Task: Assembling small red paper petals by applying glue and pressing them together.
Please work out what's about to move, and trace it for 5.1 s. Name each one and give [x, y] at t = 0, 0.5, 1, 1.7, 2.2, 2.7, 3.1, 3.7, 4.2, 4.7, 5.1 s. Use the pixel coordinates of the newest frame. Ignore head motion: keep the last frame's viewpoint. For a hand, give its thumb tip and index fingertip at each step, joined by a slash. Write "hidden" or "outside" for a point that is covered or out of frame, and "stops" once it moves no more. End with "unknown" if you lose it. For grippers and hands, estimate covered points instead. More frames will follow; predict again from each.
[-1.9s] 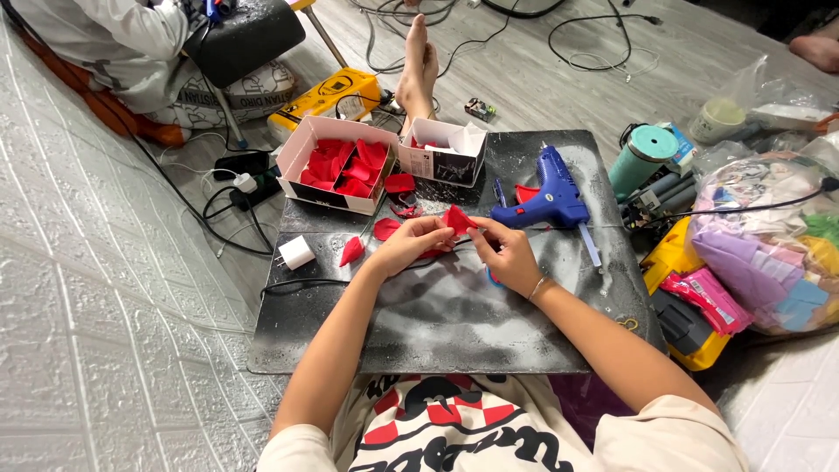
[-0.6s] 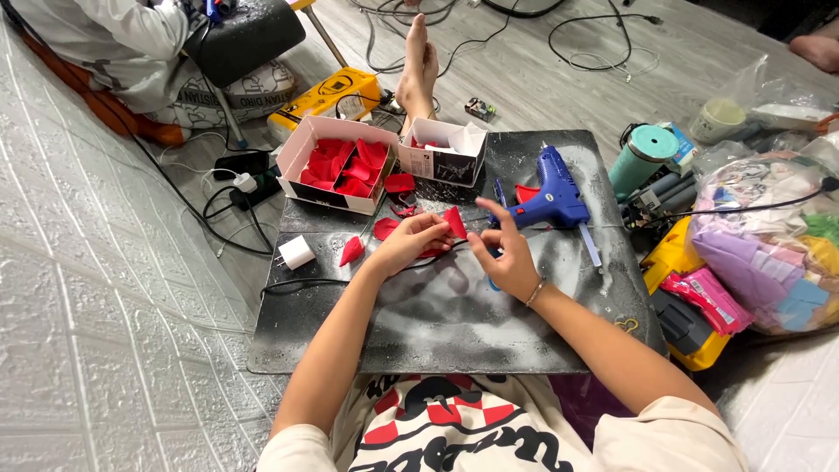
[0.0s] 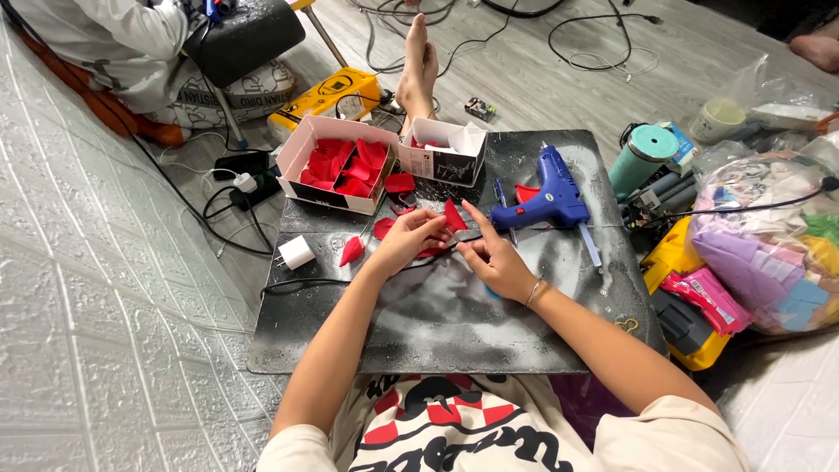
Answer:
red paper petal: [454, 216] [461, 234] [461, 234] [460, 227] [458, 225] [456, 216] [458, 220] [453, 232] [453, 228] [452, 220] [450, 216]
left hand: [445, 220]/[449, 224] [453, 238]/[459, 240] [453, 234]/[458, 237] [453, 237]/[455, 238] [453, 235]/[456, 237] [445, 218]/[449, 225] [449, 224]/[453, 230] [456, 245]/[459, 242] [453, 241]/[458, 238] [450, 232]/[446, 238] [449, 227]/[445, 232]
right hand: [463, 248]/[465, 203] [466, 249]/[453, 228] [472, 249]/[454, 225] [477, 239]/[463, 222] [476, 231]/[466, 217] [466, 243]/[463, 206] [463, 249]/[458, 209] [465, 244]/[453, 230] [467, 241]/[454, 226] [483, 224]/[475, 204] [467, 245]/[463, 215]

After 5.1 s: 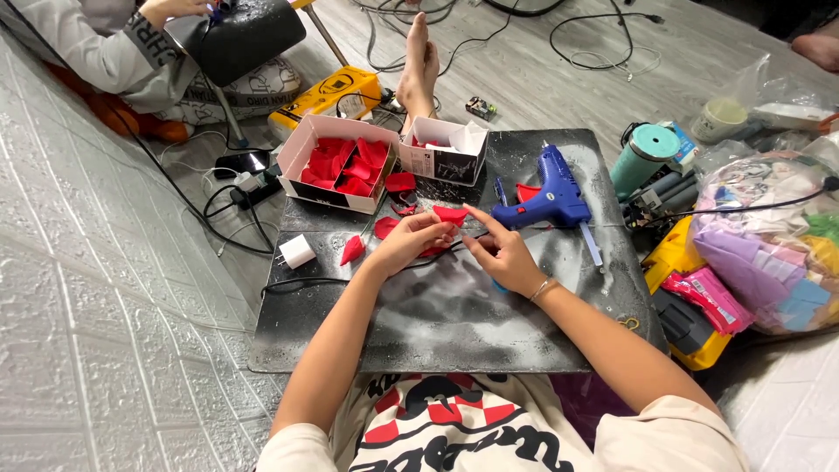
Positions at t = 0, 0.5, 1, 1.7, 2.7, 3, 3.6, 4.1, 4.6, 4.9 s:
red paper petal: [451, 215] [448, 219] [448, 219] [453, 222] [453, 223] [456, 221] [453, 218] [424, 202] [342, 161] hidden
small blue-handled scissors: [497, 270] [496, 272] [495, 270] [500, 263] [491, 269] [494, 264] [500, 260] [505, 253] stops
left hand: [450, 226]/[446, 231] [451, 232]/[455, 233] [452, 233]/[454, 236] [454, 236]/[450, 242] [455, 232]/[449, 245] [456, 234]/[450, 247] [452, 225]/[450, 237] [428, 213]/[423, 218] [344, 180]/[343, 178] [368, 183]/[338, 159]
right hand: [468, 244]/[464, 213] [467, 239]/[457, 228] [469, 237]/[460, 225] [485, 221]/[475, 210] [469, 234]/[458, 230] [476, 227]/[466, 218] [485, 216]/[474, 219] [495, 208]/[481, 214] stops

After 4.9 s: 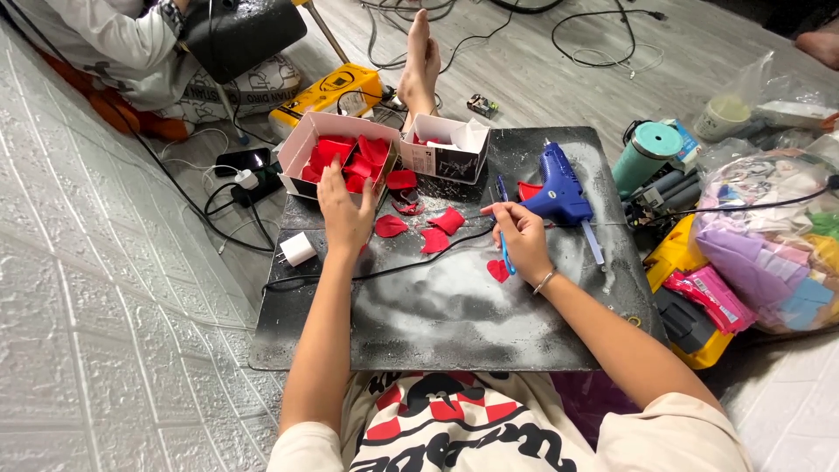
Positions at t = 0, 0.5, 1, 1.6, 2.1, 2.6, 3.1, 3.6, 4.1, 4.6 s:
large cardboard box of red petals: [338, 161] [338, 161] [338, 161] [338, 161] [338, 161] [338, 161] [338, 161] [340, 161] [342, 165] [339, 183]
squarish stack of red petals: [401, 180] [401, 180] [401, 180] [403, 173] [353, 135] [371, 153] hidden hidden hidden hidden
red petal bud on a stem: [356, 247] [356, 247] [356, 247] [356, 247] [356, 247] [356, 247] [356, 247] [361, 243] [370, 249] [389, 254]
left hand: [368, 181]/[339, 157] [375, 186]/[362, 168] [387, 194]/[388, 177] [396, 214]/[403, 190] [377, 186]/[368, 155] [379, 193]/[380, 175] [362, 190]/[366, 177] [346, 196]/[350, 180] [343, 194]/[349, 190] [347, 195]/[349, 177]

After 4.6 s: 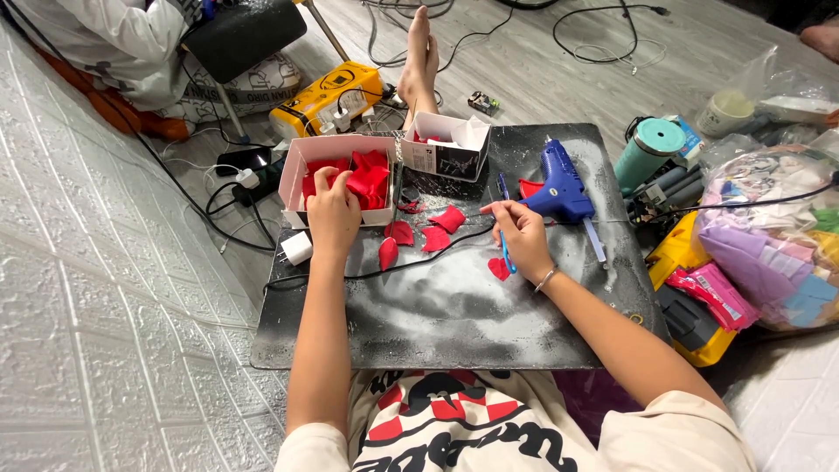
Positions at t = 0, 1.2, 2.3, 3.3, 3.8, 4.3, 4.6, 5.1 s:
red paper petal: hidden [435, 195] [456, 216] [457, 228] [446, 209] [457, 223] [458, 224] [457, 213]
small blue-handled scissors: [506, 252] [489, 251] [493, 270] stops
left hand: [347, 194]/[349, 175] [425, 200]/[422, 179] [449, 221]/[453, 216] [452, 234]/[454, 231] [441, 216]/[443, 217] [454, 230]/[452, 230] [454, 231]/[454, 230] [448, 224]/[450, 222]
right hand: [496, 205]/[481, 210] [466, 240]/[468, 201] [467, 237]/[459, 213] [473, 241]/[459, 221] [479, 230]/[474, 203] [469, 242]/[460, 216] [473, 240]/[461, 219] [478, 233]/[472, 212]

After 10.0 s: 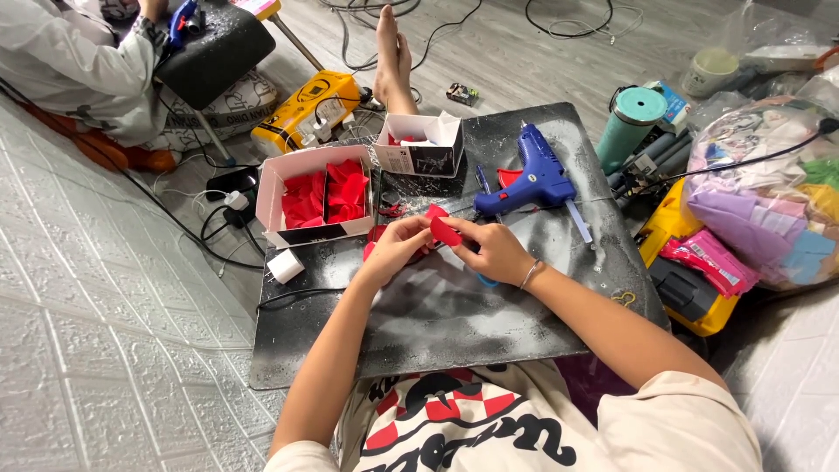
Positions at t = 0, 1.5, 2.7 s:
small blue-handled scissors: [484, 269] [465, 248] [464, 250]
left hand: [436, 232]/[441, 230] [320, 186]/[326, 199] [363, 198]/[361, 182]
right hand: [453, 245]/[441, 221] [442, 246]/[440, 240] [443, 248]/[441, 244]

